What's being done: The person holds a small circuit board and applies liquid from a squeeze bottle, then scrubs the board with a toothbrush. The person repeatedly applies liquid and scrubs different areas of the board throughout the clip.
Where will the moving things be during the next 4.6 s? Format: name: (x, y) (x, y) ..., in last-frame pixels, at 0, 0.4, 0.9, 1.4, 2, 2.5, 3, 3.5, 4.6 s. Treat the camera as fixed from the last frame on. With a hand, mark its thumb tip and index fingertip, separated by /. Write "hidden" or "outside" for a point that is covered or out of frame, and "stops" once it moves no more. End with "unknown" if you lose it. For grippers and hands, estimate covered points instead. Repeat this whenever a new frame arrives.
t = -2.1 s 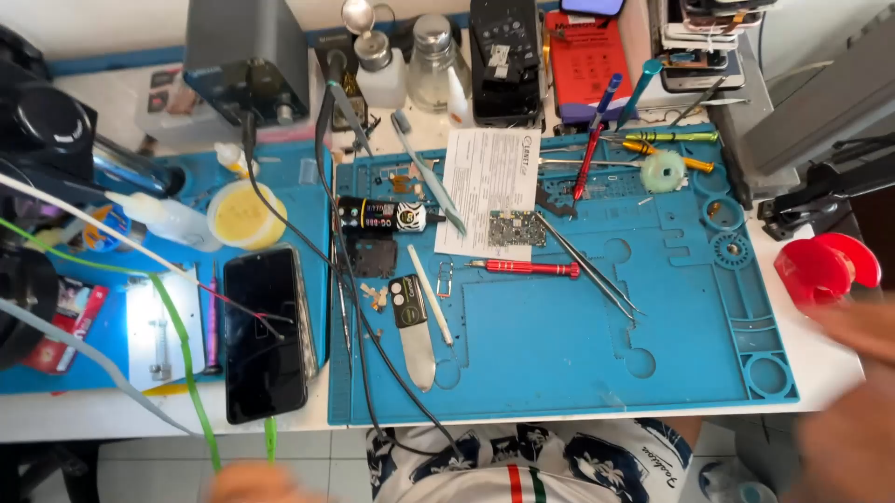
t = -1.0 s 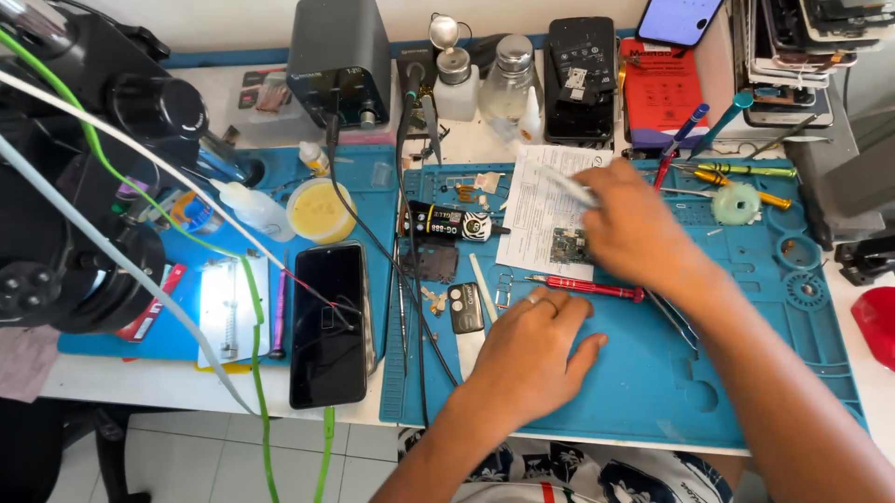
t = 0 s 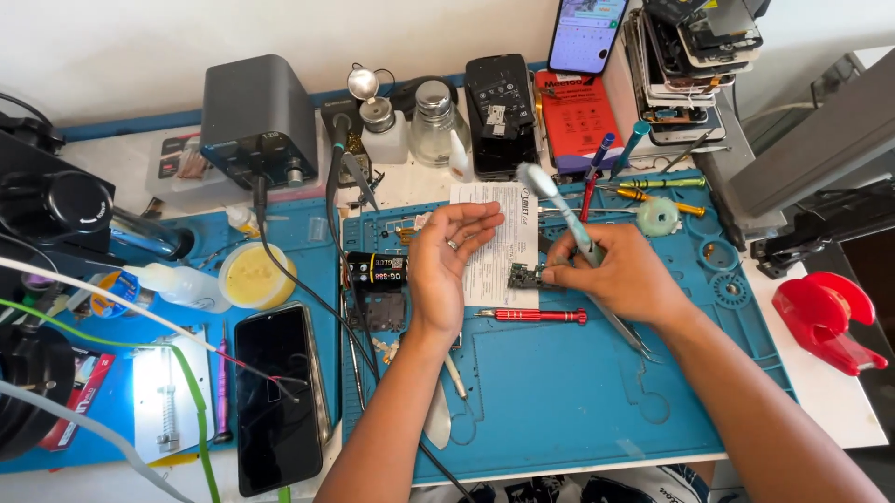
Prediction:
small circuit board: (527, 277) (527, 283) (478, 257) (508, 265) (524, 274) (517, 271) (498, 267) (479, 263) (498, 268)
pale green toothbrush: (564, 212) (567, 219) (555, 223) (496, 234) (523, 272) (524, 263) (540, 288) (536, 255) (518, 249)
translucent squeeze bottle: (185, 286) (185, 286) (185, 286) (185, 286) (192, 289) (322, 273) (490, 253) (627, 314) (600, 339)
left hand: (439, 219)/(486, 211) (520, 235)/(557, 251) (446, 213)/(489, 216) (503, 229)/(517, 228) (519, 247)/(533, 248) (516, 238)/(531, 240) (522, 252)/(534, 220) (466, 212)/(507, 225) (441, 226)/(513, 228)
right hand: (544, 273)/(555, 274) (544, 259)/(552, 232) (546, 267)/(561, 256) (518, 266)/(519, 225) (190, 326)/(154, 247) (182, 315)/(175, 277) (465, 307)/(482, 203) (621, 344)/(642, 291) (578, 348)/(594, 305)

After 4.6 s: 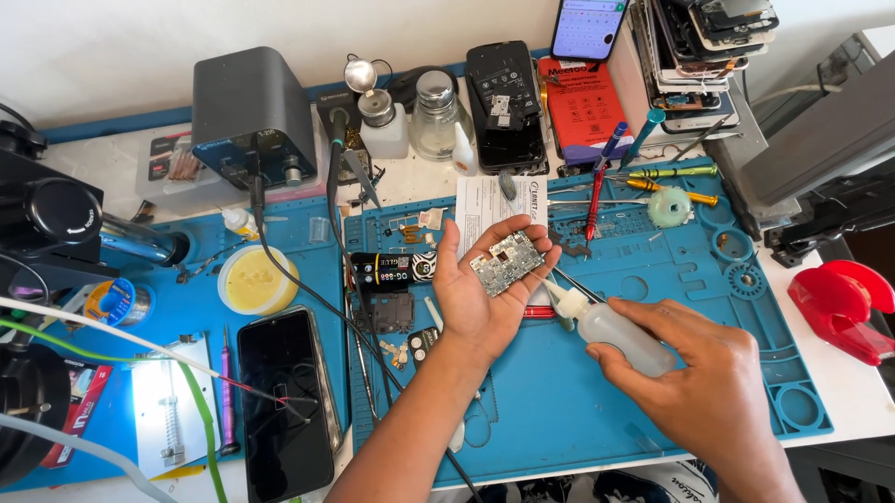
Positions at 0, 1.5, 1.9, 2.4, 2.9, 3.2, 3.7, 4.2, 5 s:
pale green toothbrush: (531, 245) (540, 254) (543, 258) (542, 259) (540, 257) (540, 258) (540, 260) (541, 258) (544, 265)
translucent squeeze bottle: (615, 334) (632, 332) (631, 326) (631, 331) (636, 336) (614, 346) (599, 357) (618, 343) (677, 274)
right hand: (597, 346)/(612, 301) (614, 345)/(631, 301) (612, 335)/(629, 294) (613, 339)/(630, 298) (619, 345)/(635, 307) (594, 358)/(607, 314) (577, 369)/(588, 328) (604, 354)/(617, 312) (656, 291)/(681, 236)

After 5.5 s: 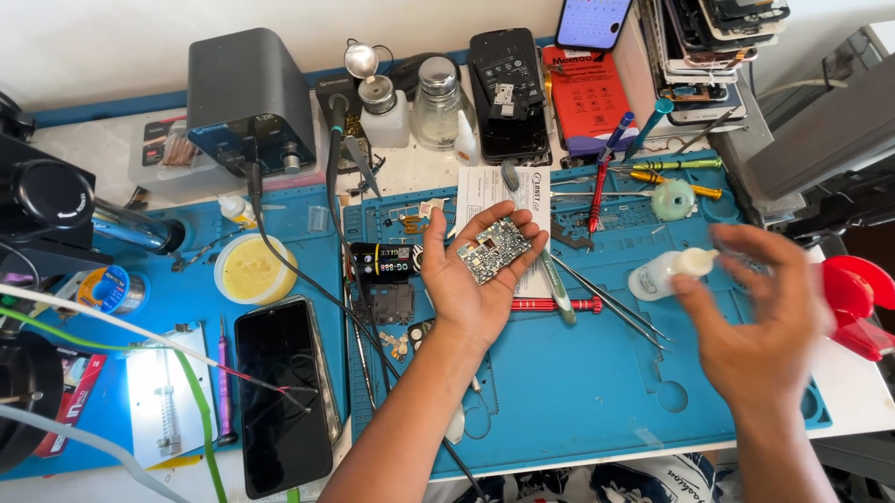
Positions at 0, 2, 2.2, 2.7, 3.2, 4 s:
small circuit board: (494, 250) (549, 371) (547, 371) (546, 369) (556, 373) (554, 374)
pale green toothbrush: (547, 257) hidden (606, 402) (563, 440) (617, 450) (599, 450)
printed paper sheet: (503, 210) (503, 210) (503, 210) (503, 210) (503, 210) (488, 227)
left hand: (438, 210)/(510, 209) (493, 332)/(565, 324) (489, 335)/(560, 327) (519, 338)/(553, 325) (549, 349)/(563, 330) (548, 350)/(562, 333)

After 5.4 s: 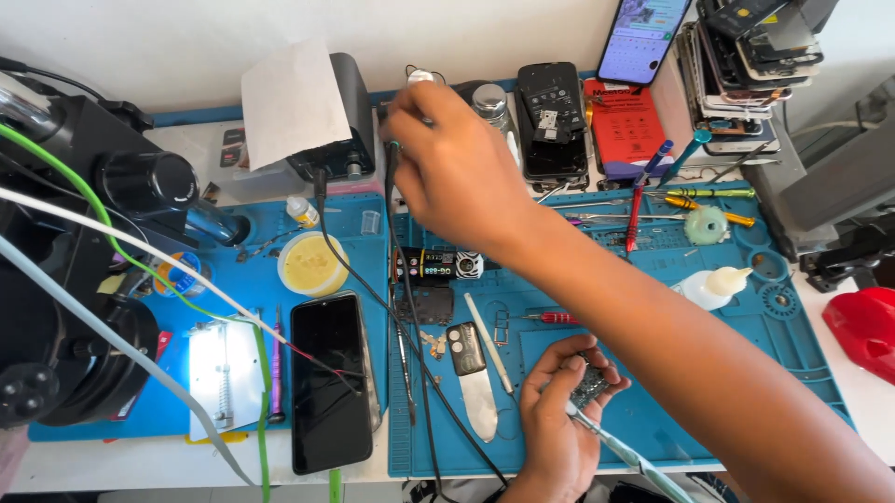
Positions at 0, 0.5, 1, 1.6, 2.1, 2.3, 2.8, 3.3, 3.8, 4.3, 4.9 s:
small circuit board: (589, 384) (585, 380) (574, 382) (576, 370) (578, 370) (574, 371) (574, 374) (577, 384) (566, 382) (570, 377) (575, 379)
pale green toothbrush: (626, 454) (634, 456) (624, 414) (588, 435) (592, 424) (576, 435) (579, 436) (595, 425) (615, 416) (641, 401) (583, 427)
left hand: (581, 360)/(594, 344) (579, 357)/(595, 342) (537, 343)/(592, 334) (515, 340)/(592, 322) (516, 339)/(594, 318) (513, 342)/(591, 319) (512, 344)/(589, 321) (511, 350)/(583, 326) (503, 352)/(567, 329) (527, 348)/(572, 323) (509, 347)/(594, 323)
right hand: (417, 155)/(398, 137) (660, 443)/(658, 407) (649, 465)/(637, 419) (655, 466)/(623, 414) (636, 459)/(624, 423) (635, 474)/(613, 423) (622, 475)/(614, 428) (634, 468)/(622, 427) (636, 478)/(619, 432) (648, 466)/(629, 422) (635, 457)/(616, 421)

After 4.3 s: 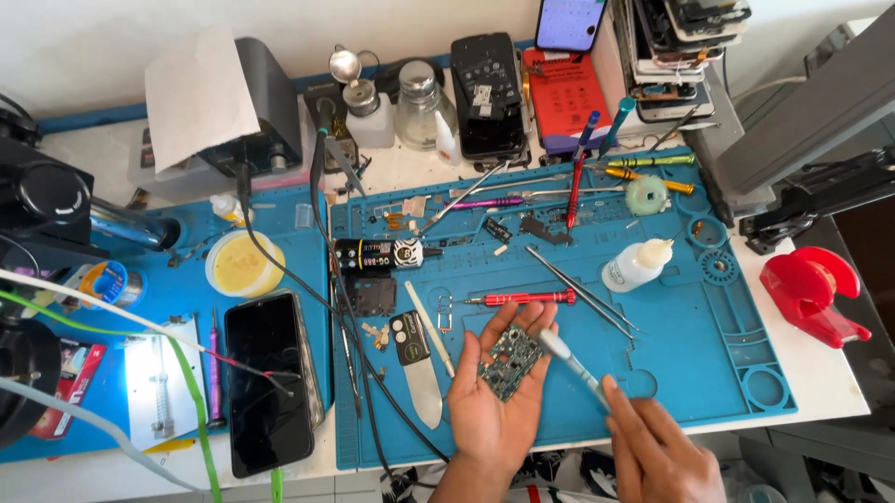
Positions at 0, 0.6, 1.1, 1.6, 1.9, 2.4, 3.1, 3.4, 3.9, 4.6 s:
pale green toothbrush: (587, 379) (529, 408) (565, 370) (572, 374) (547, 404) (521, 414) (531, 407) (570, 361) (541, 402) (529, 422)
left hand: (468, 334)/(513, 306) (448, 334)/(532, 305) (436, 338)/(524, 300) (431, 339)/(511, 302) (453, 332)/(504, 323) (459, 332)/(523, 308) (452, 335)/(524, 302) (456, 335)/(529, 303) (451, 337)/(521, 298) (445, 334)/(511, 299)
right hand: (593, 442)/(575, 400) (579, 434)/(559, 401) (585, 441)/(558, 384) (591, 433)/(575, 388) (585, 443)/(573, 394) (569, 441)/(545, 399) (566, 445)/(554, 402) (584, 421)/(569, 375) (586, 432)/(568, 384) (577, 453)/(555, 409)

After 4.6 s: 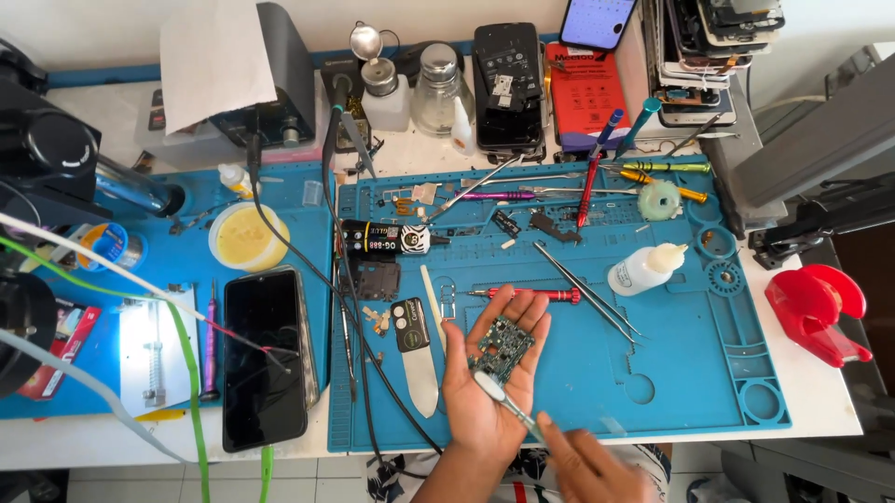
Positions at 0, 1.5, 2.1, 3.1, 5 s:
small circuit board: (499, 351) (499, 357) (477, 364) (497, 367) (496, 378)
pale green toothbrush: (524, 418) (537, 411) (526, 423) hidden (542, 384)
left hand: (446, 325)/(513, 294) (445, 333)/(494, 316) (447, 367)/(472, 312) (458, 379)/(497, 359) (469, 407)/(510, 351)
right hand: (570, 450)/(551, 406) (572, 452)/(556, 414) (547, 481)/(538, 431) unknown

